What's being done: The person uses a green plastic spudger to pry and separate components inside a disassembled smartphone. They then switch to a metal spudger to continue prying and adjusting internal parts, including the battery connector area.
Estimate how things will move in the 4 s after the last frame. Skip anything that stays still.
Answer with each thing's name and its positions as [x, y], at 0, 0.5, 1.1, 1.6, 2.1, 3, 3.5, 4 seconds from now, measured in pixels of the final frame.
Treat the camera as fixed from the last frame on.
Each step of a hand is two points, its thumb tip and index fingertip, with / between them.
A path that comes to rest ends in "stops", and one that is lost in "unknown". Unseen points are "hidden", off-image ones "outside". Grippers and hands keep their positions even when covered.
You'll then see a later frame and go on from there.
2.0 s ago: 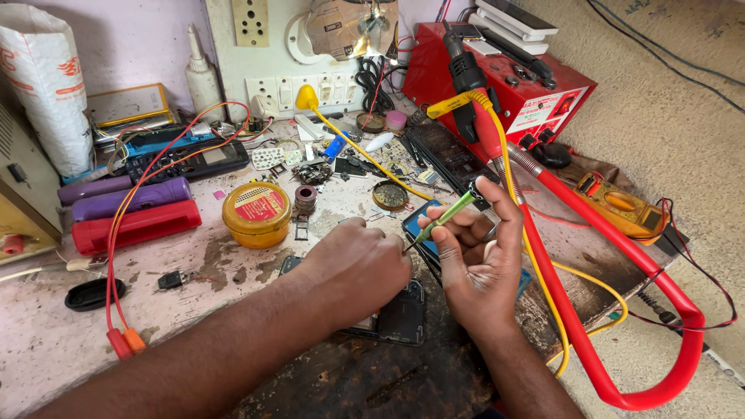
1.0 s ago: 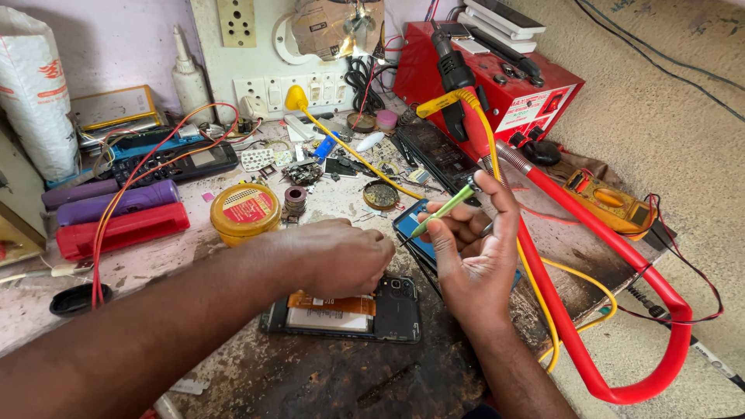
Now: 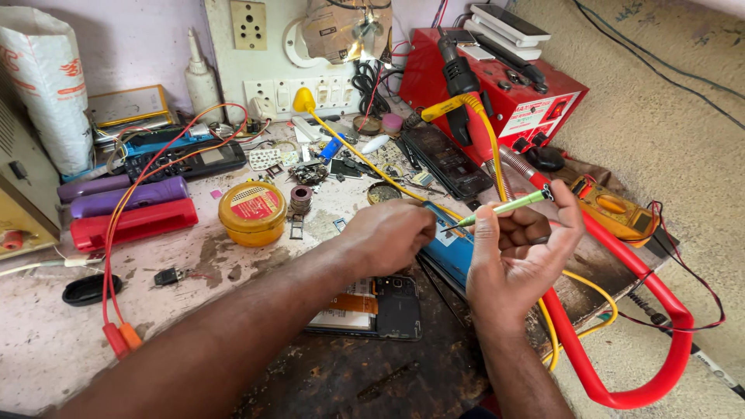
green precision screwdriver: [498, 211] [483, 214] [468, 219] [423, 238] [418, 239] stops
disassembled black smartphone: [348, 305] [353, 306] [363, 282] [314, 307] [318, 306] [320, 302] stops
left hand: [424, 236]/[425, 235] [404, 359]/[399, 293] [423, 320]/[347, 240] [326, 347]/[335, 294] [392, 353]/[372, 282] [387, 300]/[379, 279] [389, 301]/[392, 276] [386, 288]/[393, 278]
right hand: [482, 209]/[555, 189] [466, 219]/[530, 182] [452, 227]/[510, 184] [414, 252]/[449, 199] [409, 254]/[444, 203] [411, 254]/[438, 205] [400, 258]/[446, 203] [418, 249]/[436, 207]

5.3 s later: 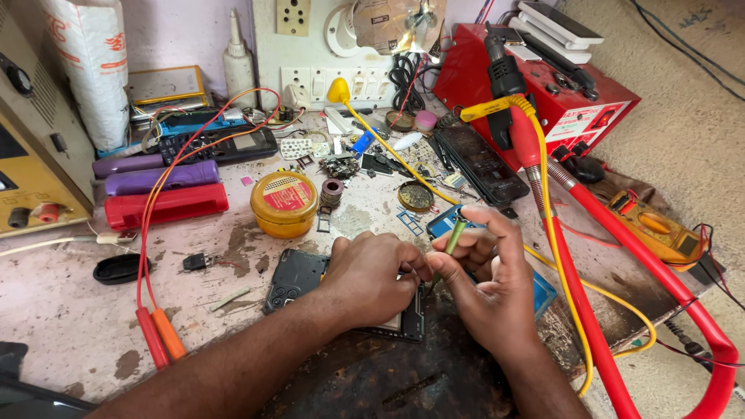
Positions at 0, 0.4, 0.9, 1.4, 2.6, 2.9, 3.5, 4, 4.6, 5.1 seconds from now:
green precision screwdriver: [451, 248] [482, 234] [547, 225] [541, 227] [451, 261] [457, 260] [453, 258] [455, 255] [453, 255] [526, 232]
left hand: [407, 280]/[423, 282] [444, 301]/[434, 272] [465, 249]/[477, 238] [458, 255]/[490, 234] [417, 364]/[416, 289] [417, 361]/[421, 288] [411, 305]/[427, 281] [409, 302]/[424, 285] [417, 291]/[423, 287] [429, 287]/[416, 283]
right hand: [435, 262]/[468, 215] [472, 235]/[533, 200] [540, 216]/[612, 213] [531, 214]/[601, 208] [429, 281]/[474, 233] [441, 265]/[488, 221] [446, 263]/[481, 221] [436, 265]/[482, 215] [452, 264]/[481, 213] [520, 231]/[581, 198]

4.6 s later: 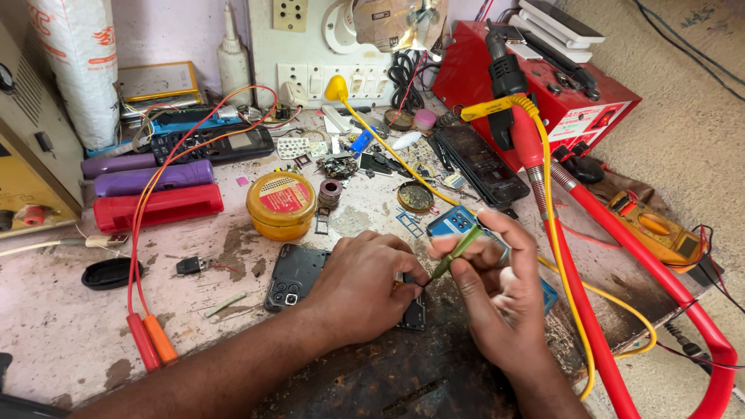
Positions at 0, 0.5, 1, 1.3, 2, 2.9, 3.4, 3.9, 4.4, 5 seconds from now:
green precision screwdriver: [453, 256] [527, 232] [544, 226] [531, 227] [451, 255] [448, 261] [447, 253] [456, 247] [552, 228] [453, 262]
left hand: [416, 292]/[421, 288] [427, 288]/[415, 284] [465, 249]/[448, 236] [436, 238]/[439, 253] [410, 347]/[400, 284] [407, 302]/[419, 290] [406, 301]/[414, 291] [419, 299]/[416, 289] [459, 258]/[454, 250] [406, 343]/[407, 295]
right hand: [452, 265]/[481, 213] [521, 231]/[583, 198] [539, 225]/[608, 207] [524, 227]/[593, 197] [437, 270]/[478, 219] [449, 271]/[468, 226] [439, 273]/[468, 221] [438, 270]/[479, 210] [528, 232]/[618, 208] [434, 284]/[478, 220]

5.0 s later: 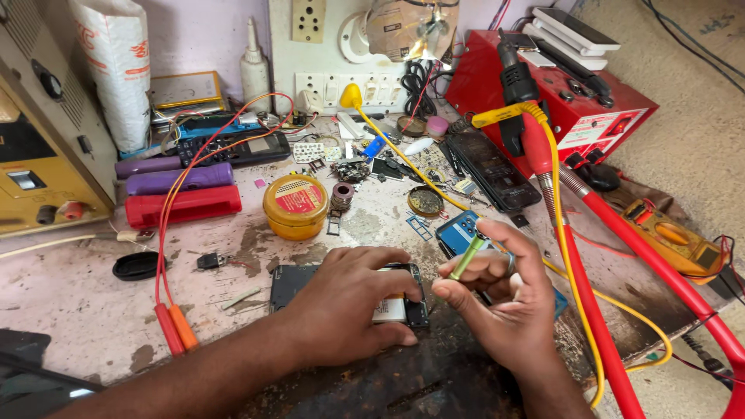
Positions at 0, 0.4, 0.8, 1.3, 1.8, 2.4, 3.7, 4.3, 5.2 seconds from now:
green precision screwdriver: [460, 267] [452, 277] [453, 281] [452, 290] [458, 283] [462, 288] [453, 279] [438, 291] [448, 291]
left hand: [412, 345]/[414, 298] [408, 345]/[410, 306] [404, 341]/[417, 310] [408, 330]/[420, 316] [416, 333]/[418, 316] [419, 326]/[421, 318] [406, 346]/[405, 292] [407, 342]/[412, 305] [404, 333]/[413, 316]
right hand: [440, 288]/[485, 226] [430, 302]/[472, 240] [435, 306]/[474, 250] [451, 302]/[475, 255] [457, 297]/[489, 248] [456, 306]/[491, 250] [440, 298]/[486, 252] [430, 313]/[460, 270] [452, 306]/[480, 269]

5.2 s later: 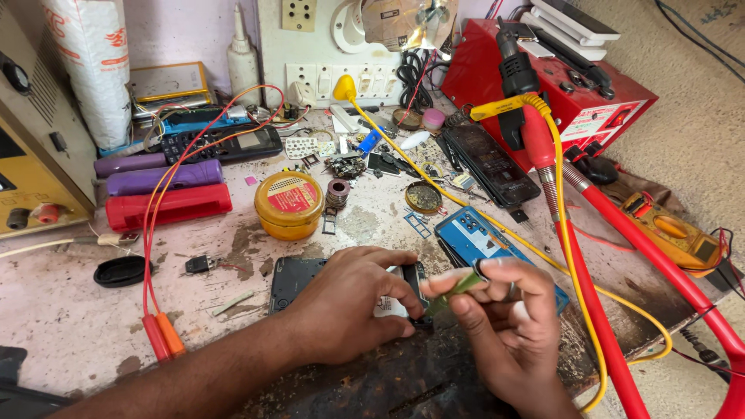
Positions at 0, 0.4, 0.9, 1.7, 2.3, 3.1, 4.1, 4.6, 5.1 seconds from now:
green precision screwdriver: [452, 293] [449, 289] [453, 286] [532, 249] [454, 268] [451, 277] [451, 277] [454, 279] [446, 283]
left hand: [405, 336]/[414, 318] [405, 330]/[412, 316] [414, 328]/[414, 318] [443, 261]/[444, 258] [408, 349]/[402, 267] [406, 349]/[408, 283] [408, 351]/[413, 307] [401, 318]/[412, 310] [415, 319]/[415, 306]
right hand: [455, 308]/[486, 270] [436, 312]/[491, 257] [435, 310]/[479, 258] [516, 257]/[589, 231] [439, 288]/[486, 241] [441, 297]/[485, 248] [446, 279]/[491, 240] [440, 292]/[494, 250] [433, 301]/[488, 255]

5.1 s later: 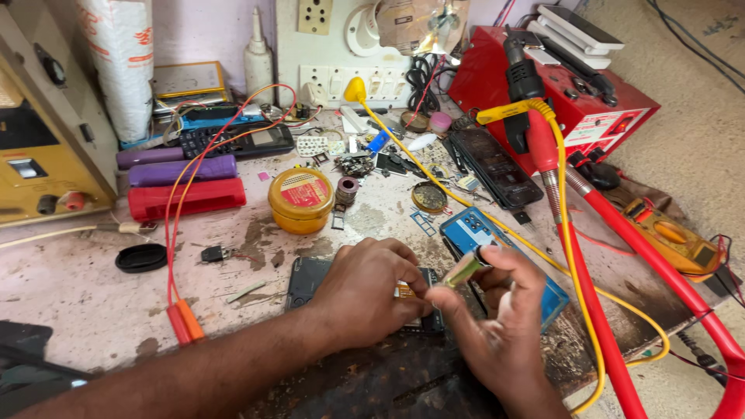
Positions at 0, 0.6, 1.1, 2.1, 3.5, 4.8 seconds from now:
green precision screwdriver: [455, 277] [462, 272] [565, 256] [457, 246] [447, 240] [452, 248]
left hand: [423, 312]/[423, 300] [427, 313]/[422, 304] [438, 276]/[435, 281] [411, 353]/[404, 294] [409, 351]/[407, 293] [412, 278]/[426, 275]
right hand: [441, 295]/[496, 250] [457, 288]/[497, 241] [552, 256]/[632, 242] [449, 259]/[491, 218] [425, 249]/[477, 207] [450, 255]/[486, 217]

